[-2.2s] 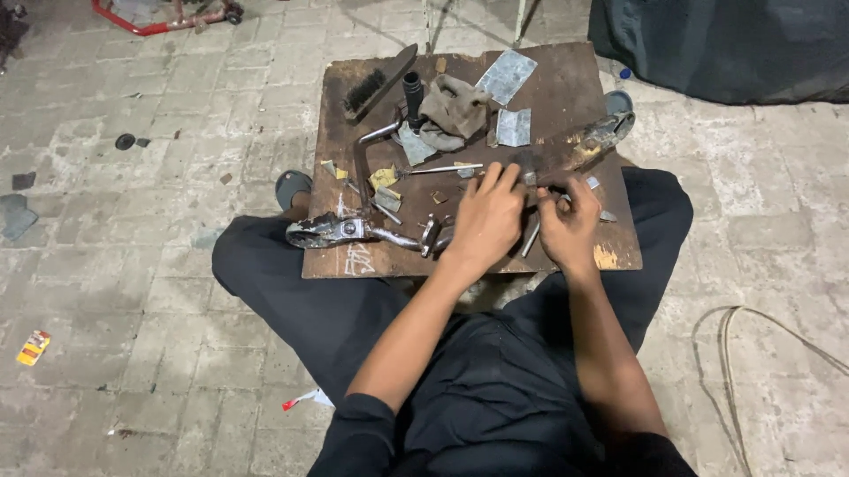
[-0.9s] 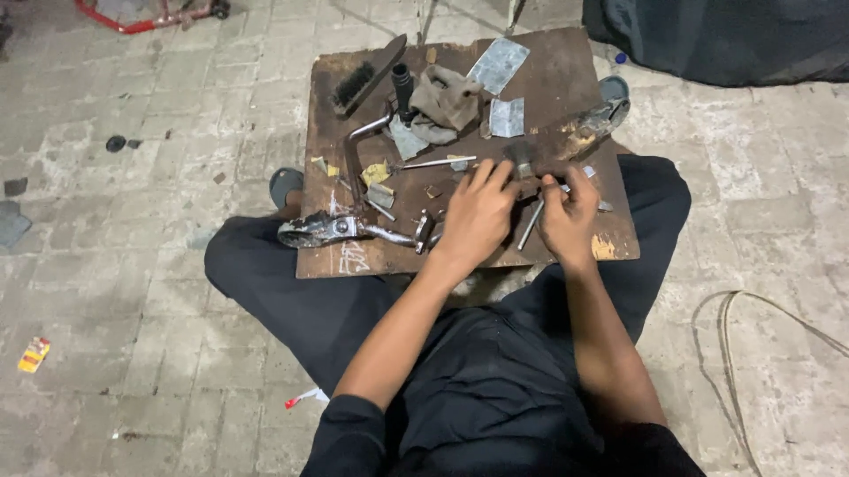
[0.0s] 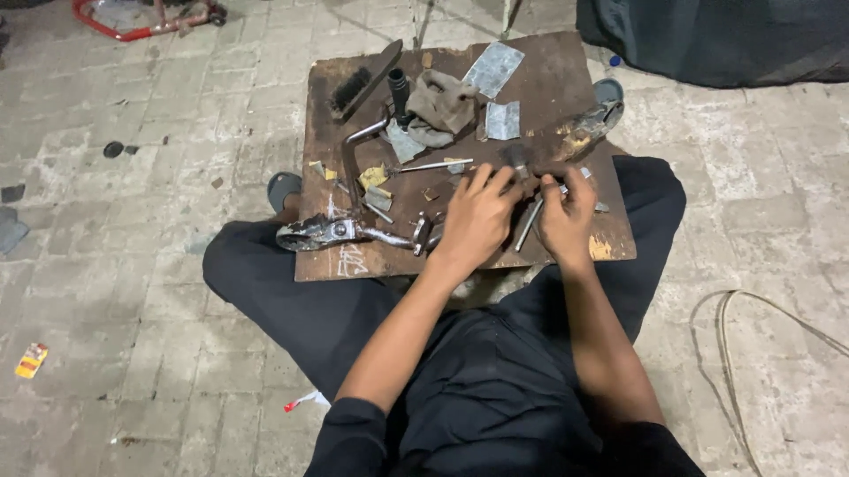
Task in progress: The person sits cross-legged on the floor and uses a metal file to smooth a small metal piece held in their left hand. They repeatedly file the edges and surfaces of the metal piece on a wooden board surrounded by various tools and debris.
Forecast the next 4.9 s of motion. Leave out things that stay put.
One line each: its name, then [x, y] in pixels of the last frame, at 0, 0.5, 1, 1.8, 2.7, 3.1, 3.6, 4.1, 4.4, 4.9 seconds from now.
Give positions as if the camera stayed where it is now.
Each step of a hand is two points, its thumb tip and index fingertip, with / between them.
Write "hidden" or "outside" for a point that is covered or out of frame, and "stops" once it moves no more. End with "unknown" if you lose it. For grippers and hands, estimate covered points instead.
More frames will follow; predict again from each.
small sandpaper scrap: [558, 187] [558, 188] [561, 189] [561, 190] [553, 190] [552, 185] [537, 184] stops
left hand: [506, 197]/[519, 194] [522, 188]/[532, 183] stops
right hand: [545, 177]/[535, 176] [547, 177]/[536, 174] [548, 178]/[537, 174] [547, 177]/[537, 177] [536, 180]/[538, 179] [541, 179]/[540, 178] [529, 183]/[531, 178] stops

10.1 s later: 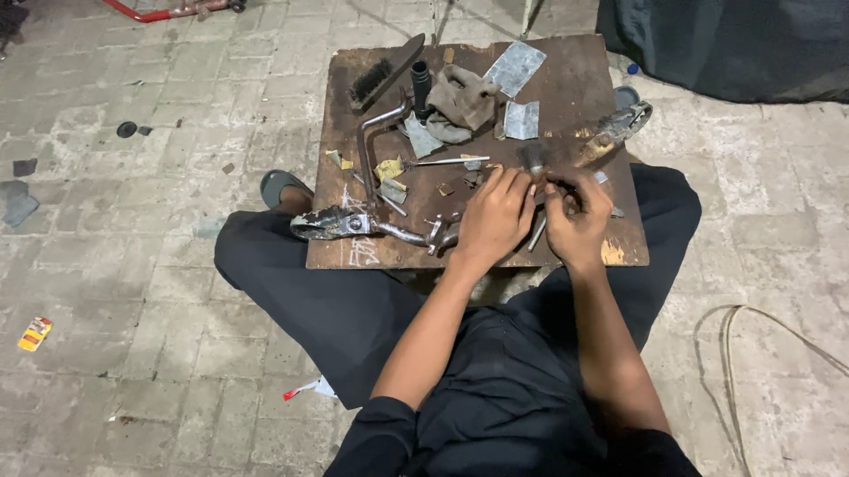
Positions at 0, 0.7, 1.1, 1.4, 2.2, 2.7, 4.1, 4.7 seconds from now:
right hand: [550, 181]/[549, 176] [541, 183]/[546, 170] [537, 190]/[540, 174] [537, 193]/[540, 175] [547, 185]/[542, 174] [551, 185]/[548, 182] [552, 183]/[547, 177] [559, 178]/[557, 173]

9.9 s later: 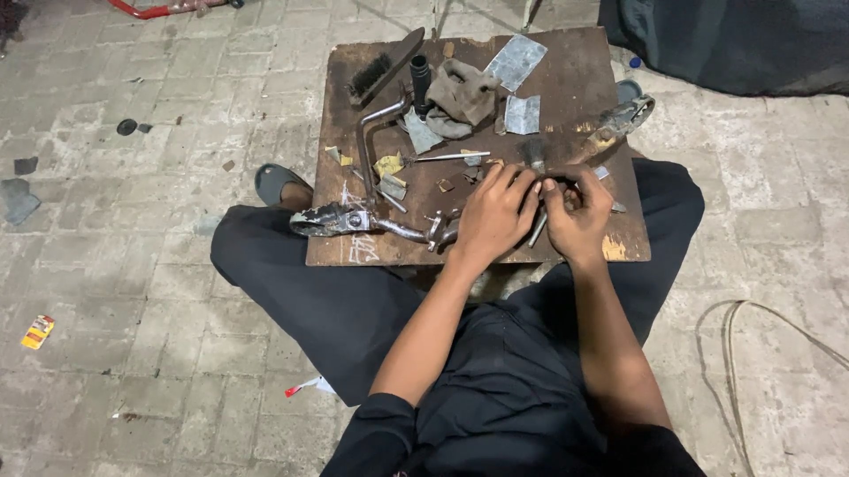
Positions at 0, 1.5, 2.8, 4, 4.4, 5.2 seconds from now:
left hand: [536, 186]/[534, 178] [536, 185]/[532, 178] [533, 186]/[530, 177] [539, 195]/[537, 173] [538, 198]/[541, 176] [542, 206]/[540, 180]
right hand: [548, 180]/[548, 175] [546, 182]/[546, 179] [544, 182]/[545, 180] [551, 181]/[552, 176] [557, 181]/[555, 178] [567, 176]/[557, 177]

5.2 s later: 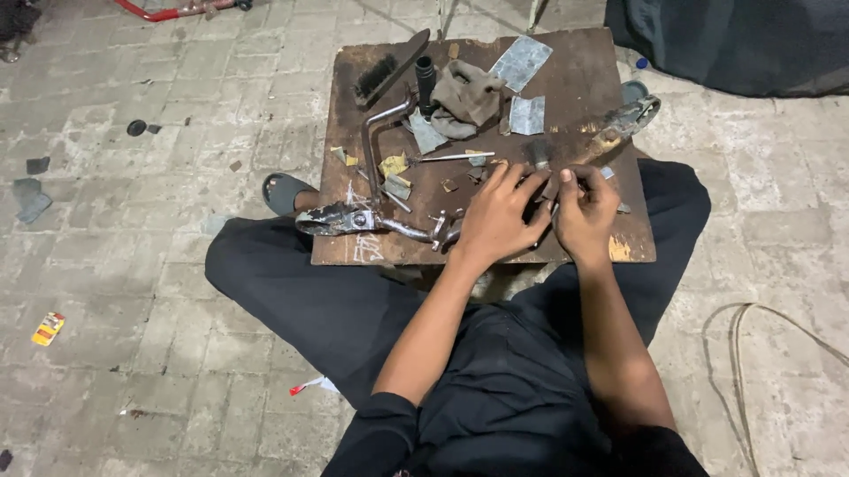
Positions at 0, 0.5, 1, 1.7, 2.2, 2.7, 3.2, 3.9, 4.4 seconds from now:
small sandpaper scrap: [568, 172] [565, 173] [566, 175] [561, 186] [557, 187] [578, 170] [555, 178] [545, 183] [542, 183]
left hand: [546, 204]/[544, 178] [549, 201]/[543, 179] [557, 202]/[542, 180] [547, 205]/[543, 185] [543, 203]/[541, 187] [525, 194]/[530, 167] [516, 190]/[526, 164] stops
right hand: [571, 174]/[561, 175] [568, 174]/[561, 175] [568, 176]/[560, 176] [567, 186]/[563, 178] [566, 187]/[557, 182] [584, 169]/[581, 162] [552, 178]/[557, 176] [547, 186]/[554, 184] [544, 186]/[546, 185]

